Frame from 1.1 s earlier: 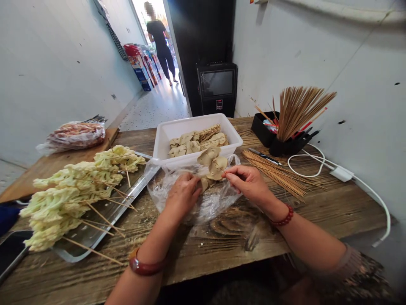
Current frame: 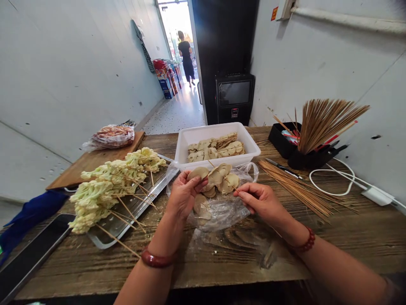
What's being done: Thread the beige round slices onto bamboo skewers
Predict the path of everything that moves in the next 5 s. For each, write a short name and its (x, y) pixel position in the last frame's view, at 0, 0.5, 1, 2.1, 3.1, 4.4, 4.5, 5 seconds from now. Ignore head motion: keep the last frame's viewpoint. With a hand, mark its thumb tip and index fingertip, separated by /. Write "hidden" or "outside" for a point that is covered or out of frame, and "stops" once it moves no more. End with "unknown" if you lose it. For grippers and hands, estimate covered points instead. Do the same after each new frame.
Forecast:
bamboo skewer with beige slices: (228, 184) (221, 194) stops
beige round slice: (229, 185) (222, 195) (220, 197) (221, 196) (221, 195) stops
left hand: (204, 177)/(196, 173) (196, 172)/(193, 168) (195, 172)/(192, 169) (199, 173)/(196, 170) (199, 174)/(201, 171) (202, 174)/(203, 173) stops
right hand: (237, 193)/(233, 198) (231, 203)/(227, 208) (230, 204)/(225, 209) (230, 204)/(225, 208) (230, 203)/(225, 208) (227, 203)/(223, 208) stops

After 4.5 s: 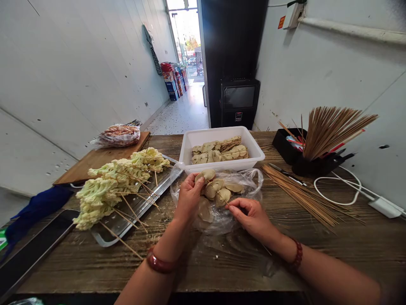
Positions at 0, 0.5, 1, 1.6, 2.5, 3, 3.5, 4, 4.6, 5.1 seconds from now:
bamboo skewer with beige slices: (222, 197) (222, 196) (221, 196) (220, 198) (217, 193) (217, 194) (217, 195) (218, 193) (223, 187) (221, 189)
beige round slice: (206, 176) (207, 176) (208, 175) (204, 180) (200, 175) (201, 177) (205, 178) (205, 178) (210, 169) (208, 170)
beige round slice: (223, 198) (222, 196) (221, 197) (221, 198) (217, 193) (217, 194) (217, 195) (217, 193) (224, 181) (222, 183)
left hand: (206, 177)/(208, 175) (208, 177)/(208, 176) (208, 175)/(210, 174) (211, 181)/(206, 177) (203, 173)/(208, 173) (206, 175)/(210, 174) (209, 176)/(213, 176) (209, 175)/(213, 175) (221, 188)/(223, 184) (221, 185)/(220, 181)
right hand: (230, 207)/(226, 212) (229, 205)/(225, 211) (229, 204)/(225, 209) (229, 209)/(225, 215) (229, 207)/(225, 213) (228, 208)/(226, 215) (228, 207)/(226, 214) (228, 205)/(225, 212) (231, 199)/(227, 203) (228, 201)/(225, 205)

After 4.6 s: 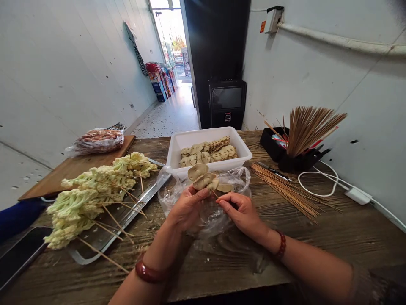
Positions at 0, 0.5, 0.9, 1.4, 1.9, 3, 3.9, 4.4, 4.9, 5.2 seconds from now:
bamboo skewer with beige slices: (211, 190) (210, 192) (209, 192) (210, 191) (215, 183) (214, 194) (219, 198) (227, 189) (275, 143) (266, 157)
beige round slice: (197, 172) (196, 174) (193, 174) (194, 172) (201, 161) (203, 169) (217, 178) (232, 164) (294, 124) (277, 145)
beige round slice: (212, 184) (210, 185) (209, 186) (212, 188) (217, 184) (216, 191) (224, 207) (224, 211) (217, 213) (216, 214)
left hand: (209, 191)/(211, 187) (209, 188)/(209, 184) (210, 188)/(208, 185) (215, 190)/(212, 187) (212, 191)/(212, 186) (217, 193)/(216, 190) (226, 211)/(228, 207) (229, 215)/(220, 218) (221, 215)/(214, 223) (218, 205)/(220, 206)
right hand: (220, 201)/(216, 205) (217, 203)/(214, 208) (218, 205)/(217, 212) (218, 203)/(217, 210) (222, 196)/(221, 203) (236, 182)/(231, 187) (218, 165)/(217, 168) (226, 151)/(228, 158) (297, 106)/(300, 117) (282, 128)/(284, 136)

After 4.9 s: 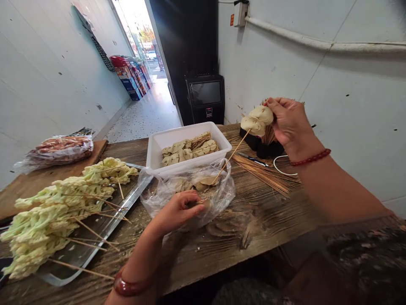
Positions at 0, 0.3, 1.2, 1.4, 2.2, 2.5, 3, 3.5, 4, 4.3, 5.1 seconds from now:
bamboo skewer with beige slices: (247, 134) (242, 147) (210, 179) (199, 180) (192, 176) (193, 176) (202, 178) (197, 187) (194, 192) stops
beige round slice: (261, 115) (249, 135) (216, 160) (199, 154) (184, 153) (186, 154) (198, 159) (189, 174) (184, 178) (185, 179) (187, 182)
left hand: (206, 206)/(200, 215) (203, 198)/(205, 199) (210, 200)/(209, 207) (207, 193)/(206, 200) (203, 186)/(203, 194) (205, 187)/(204, 197) (215, 193)/(211, 205) (178, 176)/(188, 176) (189, 181)/(188, 176) (186, 179)/(190, 177) (193, 181)/(193, 180)
right hand: (261, 98)/(265, 108) (251, 119)/(254, 127) (222, 145)/(219, 151) (225, 152)/(220, 157) (211, 194)/(211, 206) (219, 171)/(214, 170) (206, 188)/(205, 190) (205, 197)/(205, 201) (202, 205)/(202, 211) (202, 207)/(204, 214) (202, 205)/(206, 213)

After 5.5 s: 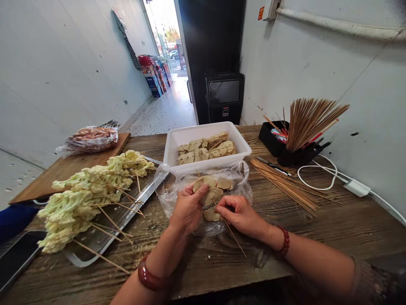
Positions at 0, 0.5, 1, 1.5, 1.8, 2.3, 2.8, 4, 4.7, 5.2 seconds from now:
bamboo skewer with beige slices: (213, 199) (231, 181) (226, 184) (227, 183) (226, 186) (227, 185) (227, 184) (223, 183) (226, 185) (218, 196)
beige round slice: (205, 184) (223, 166) (219, 173) (220, 171) (217, 174) (218, 174) (219, 171) (217, 173) (219, 176) (210, 187)
beige round slice: hidden hidden hidden hidden hidden (192, 203) (199, 204) (210, 199) (198, 194) (189, 181)
left hand: (211, 185)/(210, 183) (197, 177)/(201, 176) (206, 199)/(211, 199) (192, 204)/(197, 199) (190, 216)/(195, 201) (185, 216)/(188, 215) (200, 208)/(202, 203) (208, 197)/(211, 201) (197, 187)/(196, 191) (192, 189)/(190, 177)
right hand: (217, 209)/(219, 218) (234, 189)/(231, 195) (237, 191)/(234, 198) (236, 190)/(234, 197) (236, 193)/(233, 200) (236, 193)/(233, 200) (236, 190)/(233, 198) (232, 191)/(231, 196) (232, 191)/(233, 197) (226, 204)/(227, 211)

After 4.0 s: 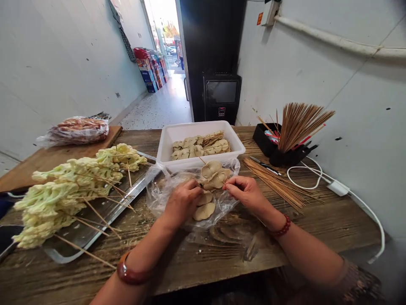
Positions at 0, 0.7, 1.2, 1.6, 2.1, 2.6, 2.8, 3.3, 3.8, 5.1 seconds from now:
bamboo skewer with beige slices: (218, 179) (220, 182) (212, 192) (209, 194) (211, 188) (207, 189) (204, 190) (207, 188) (211, 183) (203, 200)
beige round slice: (211, 169) (213, 172) (204, 183) (201, 185) (205, 179) (201, 179) (198, 179) (201, 178) (206, 174) (195, 190)
beige round slice: (203, 196) (192, 189) (184, 176) (181, 178) (184, 186) (191, 195) (191, 195) (194, 196) (186, 177) (174, 174)
left hand: (202, 193)/(204, 197) (191, 182)/(189, 186) (186, 183)/(184, 173) (183, 181)/(181, 169) (186, 185)/(186, 170) (199, 194)/(201, 175) (202, 196)/(203, 176) (200, 198)/(202, 194) (182, 178)/(184, 175) (172, 174)/(173, 170)
right hand: (226, 187)/(224, 192) (226, 187)/(226, 193) (219, 199)/(219, 206) (217, 203)/(217, 209) (218, 197)/(218, 204) (213, 197)/(211, 204) (211, 197)/(210, 204) (212, 198)/(212, 206) (216, 194)/(213, 200) (211, 207)/(208, 213)

